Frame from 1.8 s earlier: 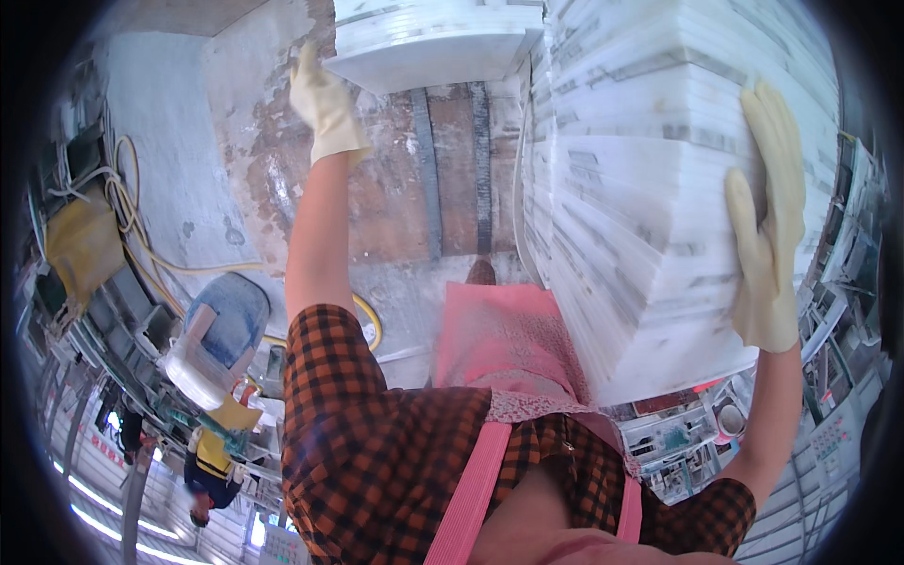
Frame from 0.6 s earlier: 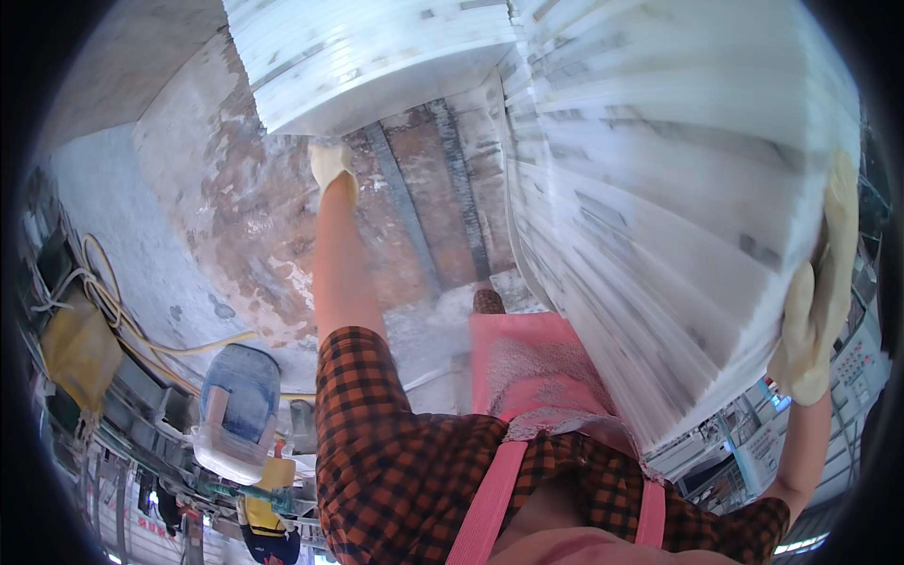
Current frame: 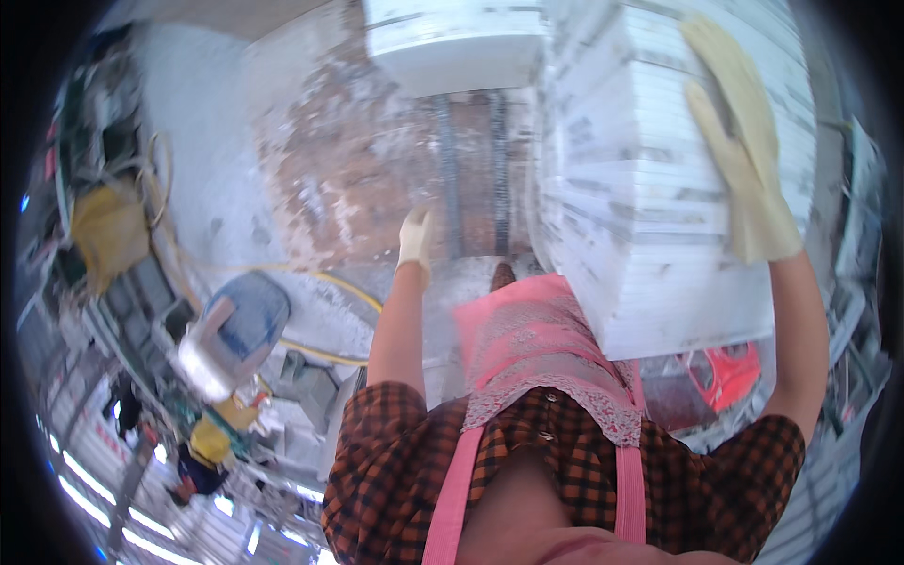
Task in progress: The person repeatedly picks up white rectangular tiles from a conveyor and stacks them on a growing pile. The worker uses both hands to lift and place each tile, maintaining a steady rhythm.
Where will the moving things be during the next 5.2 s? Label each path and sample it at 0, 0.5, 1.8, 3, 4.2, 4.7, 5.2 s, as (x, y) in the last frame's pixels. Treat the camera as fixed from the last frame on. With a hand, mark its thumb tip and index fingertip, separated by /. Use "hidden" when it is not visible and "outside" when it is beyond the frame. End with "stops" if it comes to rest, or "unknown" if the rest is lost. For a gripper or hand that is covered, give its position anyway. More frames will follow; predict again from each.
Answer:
left hand: (432, 212)/(431, 211) (376, 46)/(377, 58) (525, 90)/(520, 78) (346, 84)/(363, 61) (523, 239)/(520, 201) (512, 367)/(500, 357) (520, 461)/(515, 454)

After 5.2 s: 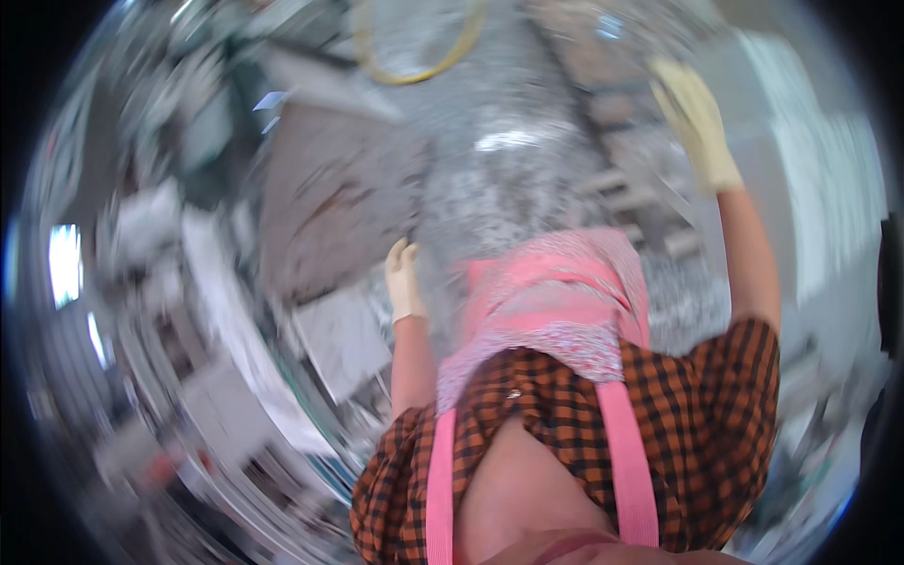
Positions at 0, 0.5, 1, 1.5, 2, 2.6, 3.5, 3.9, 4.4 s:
white marble tile: (287, 410) (287, 410) (287, 410) (287, 410) (295, 404) (281, 414) (245, 444) (285, 271) (578, 40)
left hand: (414, 251)/(407, 244) (281, 368)/(276, 365) (301, 396)/(293, 399) (312, 387)/(298, 392) (305, 434)/(308, 438) (277, 443)/(278, 431) (241, 467)/(239, 462) (265, 280)/(259, 267) (575, 42)/(580, 40)
right hand: (664, 95)/(657, 70) (597, 280)/(606, 269) (579, 293)/(583, 286) (633, 296)/(636, 302) (508, 269)/(513, 263) (511, 311)/(522, 305) (493, 216)/(503, 228) (708, 118)/(697, 99) (821, 189)/(833, 186)

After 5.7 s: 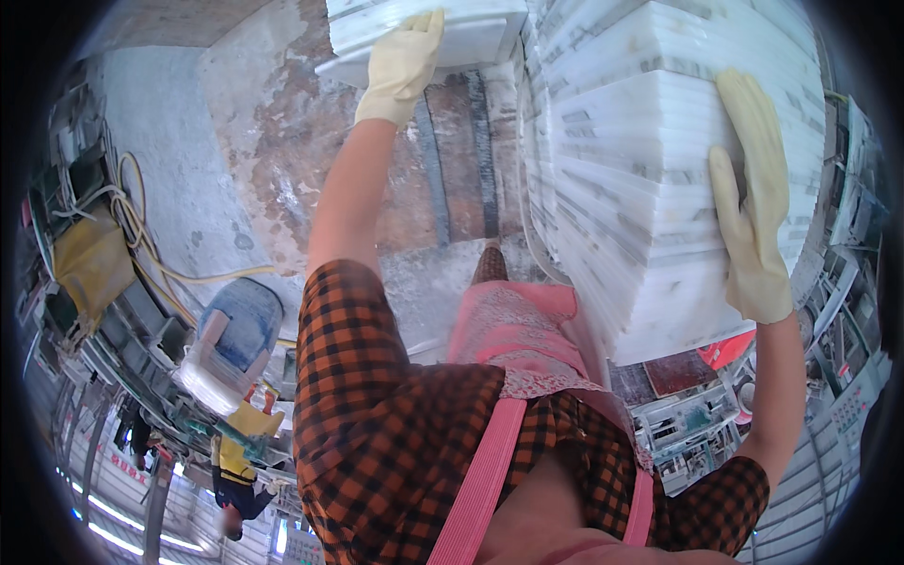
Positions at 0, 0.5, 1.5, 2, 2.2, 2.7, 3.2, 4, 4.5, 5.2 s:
white marble tile: (421, 51) (414, 62) (424, 63) (423, 41) (428, 40) (426, 38) (418, 38) (405, 40) stops
left hand: (416, 42)/(424, 27) (363, 88)/(353, 78) (388, 89)/(380, 87) (332, 56)/(329, 58) (325, 34)/(332, 34) (315, 30)/(331, 33) (310, 35)/(323, 44) (305, 37)/(322, 43) (292, 73)/(291, 78) (396, 227)/(397, 217)
right hand: (727, 150)/(724, 89) (747, 167)/(746, 100) (755, 165)/(750, 96) (729, 146)/(718, 75) (715, 130)/(711, 57) (724, 144)/(712, 72) (723, 137)/(711, 65) (713, 111)/(696, 39) (730, 107)/(714, 34) (712, 81)/(713, 10)

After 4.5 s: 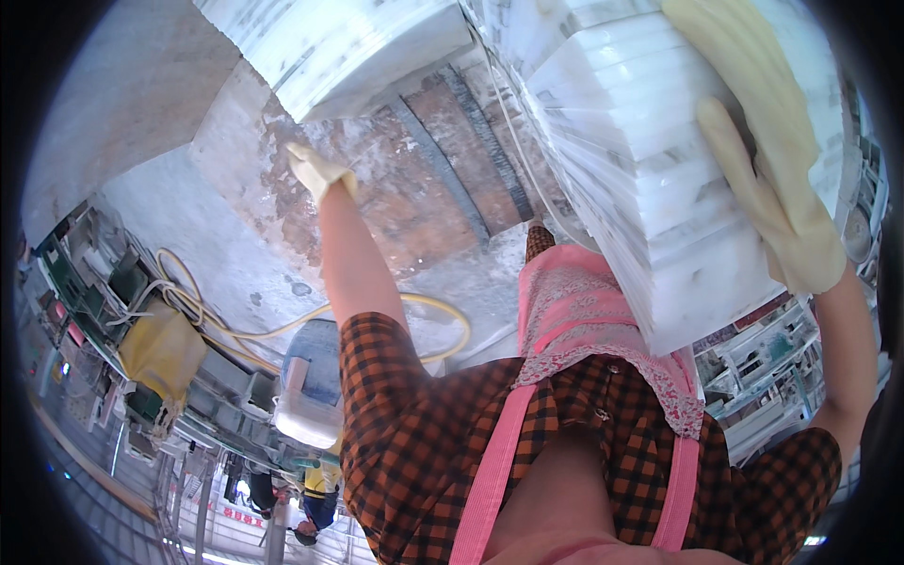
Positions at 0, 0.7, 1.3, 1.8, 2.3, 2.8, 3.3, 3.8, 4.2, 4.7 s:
left hand: (299, 144)/(300, 145) (450, 249)/(448, 237) (618, 347)/(619, 344) (626, 402)/(622, 400) (687, 401)/(688, 403) (693, 393)/(694, 395) (697, 395)/(695, 392) (694, 399)/(696, 393) (686, 402)/(687, 397) (693, 407)/(693, 402)
right hand: (720, 107)/(684, 24) (694, 92)/(676, 10) (549, 113)/(473, 84) (540, 380)/(526, 382) (638, 266)/(633, 260) (732, 303)/(722, 296) (756, 182)/(752, 167) (729, 295)/(721, 282) (753, 251)/(749, 237) (744, 248)/(740, 234)

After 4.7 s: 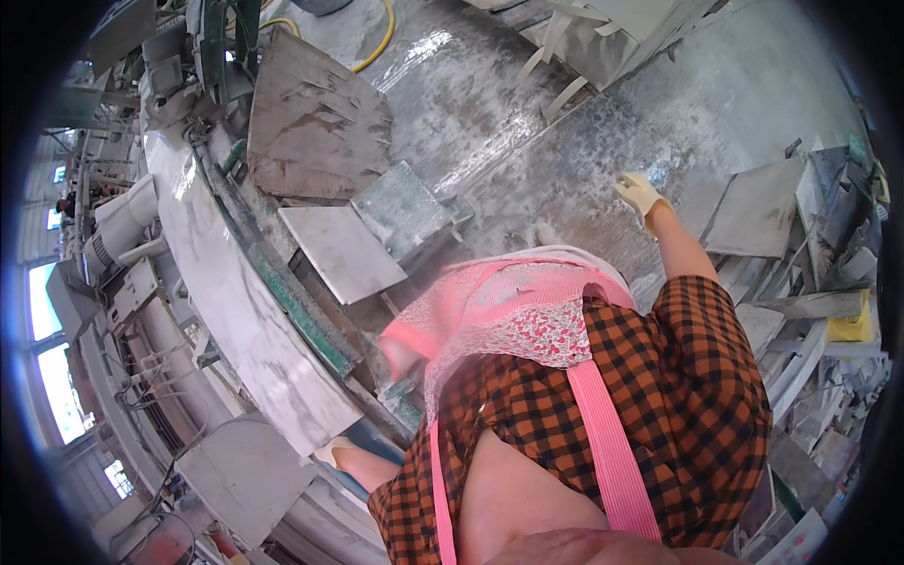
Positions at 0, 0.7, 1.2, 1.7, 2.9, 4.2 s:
white marble tile: (302, 401) (271, 411) (232, 366) (365, 35) outside outside
left hand: (303, 435)/(311, 440) (252, 447)/(258, 443) (206, 353)/(213, 364) (370, 8)/(362, 16) outside outside
right hand: (612, 186)/(615, 177) (543, 117)/(545, 120) outside outside outside outside

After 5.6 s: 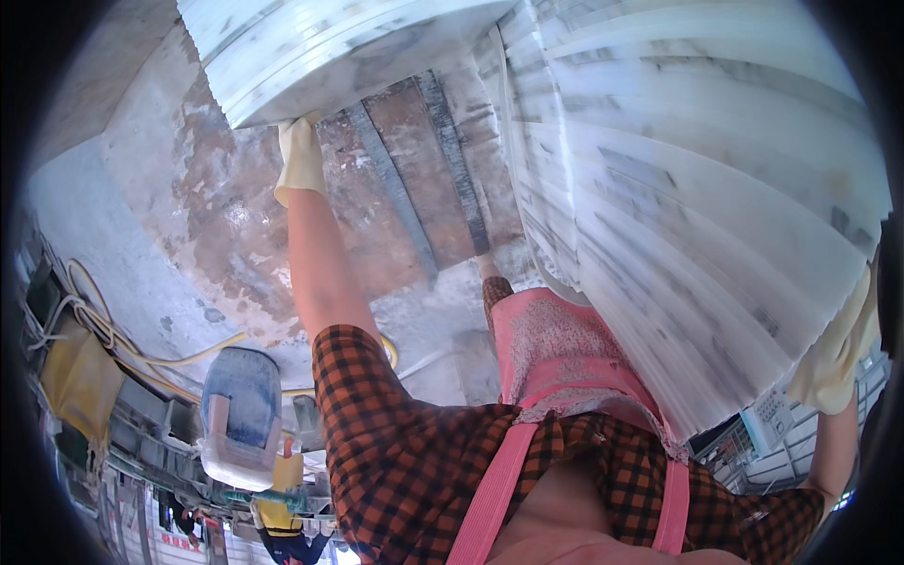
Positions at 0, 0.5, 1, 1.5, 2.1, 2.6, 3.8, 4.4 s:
left hand: (312, 111)/(301, 96) (424, 220)/(413, 221) (402, 294)/(402, 284) (431, 293)/(431, 285) (423, 279)/(424, 271) (421, 285)/(418, 274) stops

